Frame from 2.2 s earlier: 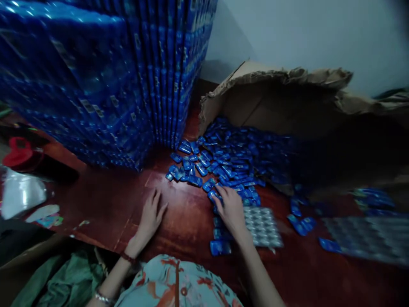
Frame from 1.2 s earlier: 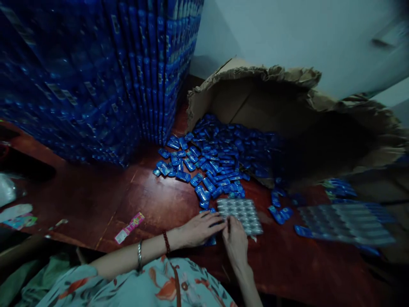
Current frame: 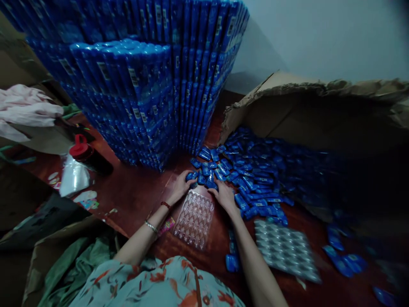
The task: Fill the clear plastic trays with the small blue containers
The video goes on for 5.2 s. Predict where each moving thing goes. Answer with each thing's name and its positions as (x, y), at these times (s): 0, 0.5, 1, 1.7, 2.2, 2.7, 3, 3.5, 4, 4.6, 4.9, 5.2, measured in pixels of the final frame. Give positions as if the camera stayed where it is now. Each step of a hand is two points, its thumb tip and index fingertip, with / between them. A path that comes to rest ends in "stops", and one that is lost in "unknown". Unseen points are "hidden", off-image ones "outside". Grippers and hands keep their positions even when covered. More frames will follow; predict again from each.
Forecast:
clear plastic tray: (194, 219) (194, 219) (194, 219) (194, 219) (202, 218) stops
small blue container: (191, 177) (188, 192) (189, 207) (189, 204) (202, 200) (197, 202) (196, 208) hidden hidden (194, 203) stops
small blue container: (212, 185) (210, 204) (214, 208) (207, 202) (215, 208) (212, 210) (214, 212) (206, 210) stops
small blue container: hidden hidden hidden hidden hidden hidden hidden hidden (192, 176) (185, 179) (181, 181) (176, 202)
small blue container: hidden hidden hidden hidden hidden hidden hidden hidden hidden hidden (208, 189) (214, 196)
left hand: (195, 179)/(193, 173) (189, 191)/(190, 186) (187, 213)/(188, 205) (185, 209)/(188, 205) (197, 200)/(199, 201) (193, 201)/(193, 202) (184, 210)/(193, 211) (188, 209)/(194, 211) (192, 211)/(198, 208) (194, 181)/(194, 171) (183, 185)/(183, 180) (179, 203)/(177, 199)
right hand: (210, 187)/(214, 181) (213, 203)/(214, 197) (215, 215)/(216, 207) (212, 202)/(211, 198) (217, 213)/(215, 213) (217, 211)/(215, 213) (217, 213)/(216, 207) (214, 219)/(208, 211) (207, 210)/(202, 209) (198, 178)/(198, 169) (205, 192)/(208, 180) (209, 197)/(218, 188)

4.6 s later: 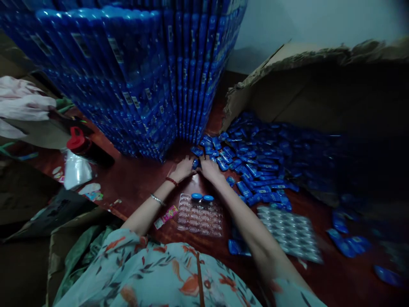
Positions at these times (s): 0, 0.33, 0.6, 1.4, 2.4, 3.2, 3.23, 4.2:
small blue container: (187, 169) (183, 171) (178, 191) (194, 201) hidden (196, 193) stops
small blue container: hidden (211, 177) (217, 183) (220, 203) hidden (208, 197) stops
small blue container: hidden hidden hidden (218, 170) (218, 170) (192, 172) (187, 175) (191, 206)
small blue container: hidden hidden hidden (231, 197) (231, 197) (223, 198) (222, 198) (214, 210)
left hand: (196, 170)/(195, 160) (185, 174)/(185, 169) (181, 192)/(179, 188) (188, 210)/(195, 205) (192, 197)/(195, 195) (187, 173)/(190, 171) (182, 176)/(186, 173) (182, 215)/(193, 210)
right hand: (199, 167)/(199, 158) (207, 180)/(210, 169) (212, 186)/(221, 176) (223, 215)/(221, 209) (205, 207)/(198, 196) (222, 200)/(229, 192) (222, 200)/(228, 192) (219, 213)/(219, 205)

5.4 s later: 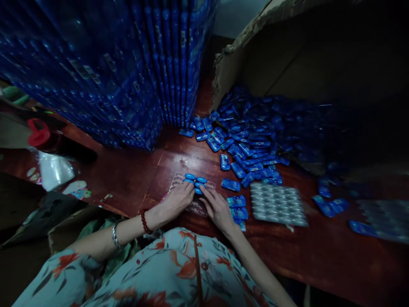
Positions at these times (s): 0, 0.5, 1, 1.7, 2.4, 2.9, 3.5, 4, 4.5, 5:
small blue container: (199, 191) (192, 179) stops
small blue container: (224, 161) (221, 155) (217, 148) (184, 194) (181, 190) (180, 181) stops
small blue container: (231, 185) (227, 185) (203, 197) (199, 196) (188, 179) stops
small blue container: hidden hidden hidden hidden hidden (234, 215) (212, 212) (170, 186) (179, 189) (178, 186)
small blue container: hidden hidden hidden hidden hidden (234, 193) (222, 196) (190, 192) (189, 189) (186, 185)
left hand: (187, 195)/(192, 193) (220, 168)/(225, 163) (205, 156)/(215, 151) (181, 200)/(188, 193) (180, 197)/(188, 190) (210, 213)/(215, 209) (204, 212)/(213, 210) (168, 190)/(169, 182) (176, 195)/(185, 190) (174, 191)/(184, 184)
right hand: (205, 200)/(200, 187) (230, 187)/(232, 184) (212, 203)/(204, 195) (206, 198)/(202, 198) (221, 197)/(218, 187) (232, 194)/(236, 193) (227, 199)/(226, 195) (199, 200)/(192, 192) (194, 194)/(188, 192) (239, 210)/(234, 203)

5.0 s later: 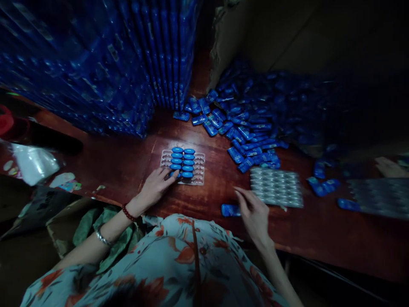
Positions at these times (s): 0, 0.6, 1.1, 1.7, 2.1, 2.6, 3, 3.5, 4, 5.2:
clear plastic tray: (183, 166) (183, 166) (183, 166) (183, 166) (183, 166) (183, 166) (183, 166) (183, 166) (180, 161) (193, 171)
small blue container: (174, 174) (190, 190) stops
small blue container: (235, 155) (232, 166) (230, 174) (188, 204) (151, 188) (153, 177) (167, 177) (177, 187) (189, 198) (189, 198)
small blue container: (231, 210) (223, 191) (232, 208) (208, 185) (183, 180) (172, 176) (181, 178) (190, 189) (203, 204) (203, 204)
left hand: (170, 180)/(180, 172) (238, 160)/(240, 148) (230, 178)/(228, 167) (189, 206)/(197, 192) (144, 181)/(154, 171) (160, 176)/(158, 173) (169, 181)/(170, 174) (175, 183)/(182, 178) (173, 156)/(166, 140) (211, 111)/(211, 104)
right hand: (238, 195)/(232, 188) (223, 193)/(226, 186) (228, 203)/(229, 196) (211, 184)/(211, 176) (190, 181)/(187, 176) (184, 179)/(180, 175) (189, 181)/(184, 177) (186, 181)/(181, 180) (183, 168)/(187, 148) unknown

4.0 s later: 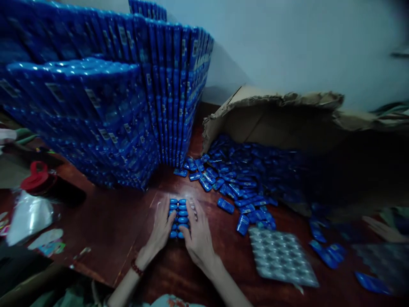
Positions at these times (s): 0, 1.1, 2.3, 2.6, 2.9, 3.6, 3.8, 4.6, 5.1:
clear plastic tray: (178, 218) (189, 231) (189, 249) stops
small blue container: hidden hidden (178, 212) (178, 212) (181, 214) (170, 205) (175, 210) (179, 227) (173, 220)
small blue container: hidden hidden hidden hidden hidden (224, 224) (221, 226) (214, 228) hidden
left hand: (171, 213)/(166, 196) (206, 171)/(205, 165) (177, 266)/(174, 233) (166, 248)/(174, 233) (178, 217)/(184, 208) (172, 206)/(168, 204) (174, 208)/(171, 199) (171, 232)/(183, 227) (172, 225)/(185, 221)

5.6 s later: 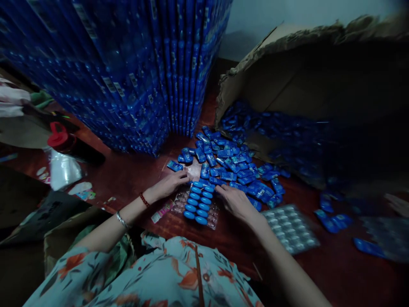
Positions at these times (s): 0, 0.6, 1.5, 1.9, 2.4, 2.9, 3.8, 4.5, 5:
small blue container: (174, 166) (174, 166) (177, 180) (178, 187) (184, 187) stops
small blue container: hidden hidden (233, 205) (229, 211) (231, 212) (225, 206) (215, 196) stops
small blue container: hidden hidden hidden hidden hidden (186, 159) (188, 158) (165, 192) (181, 195)
small blue container: hidden hidden hidden hidden hidden (205, 183) (209, 174) (208, 171) (235, 207)
left hand: (183, 182)/(193, 184) (182, 182)/(194, 179) (172, 177)/(175, 170) (174, 190)/(179, 185) (177, 193)/(187, 190) (177, 197)/(187, 193) (188, 161)/(193, 155) (163, 192)/(164, 189) (171, 200)/(182, 193)
right hand: (222, 196)/(214, 193) (218, 180)/(213, 177) (231, 206)/(234, 194) (231, 209)/(231, 202) (234, 215)/(231, 209) (223, 205)/(217, 203) (209, 178)/(206, 175) (208, 175)/(210, 171) (240, 210)/(243, 205)

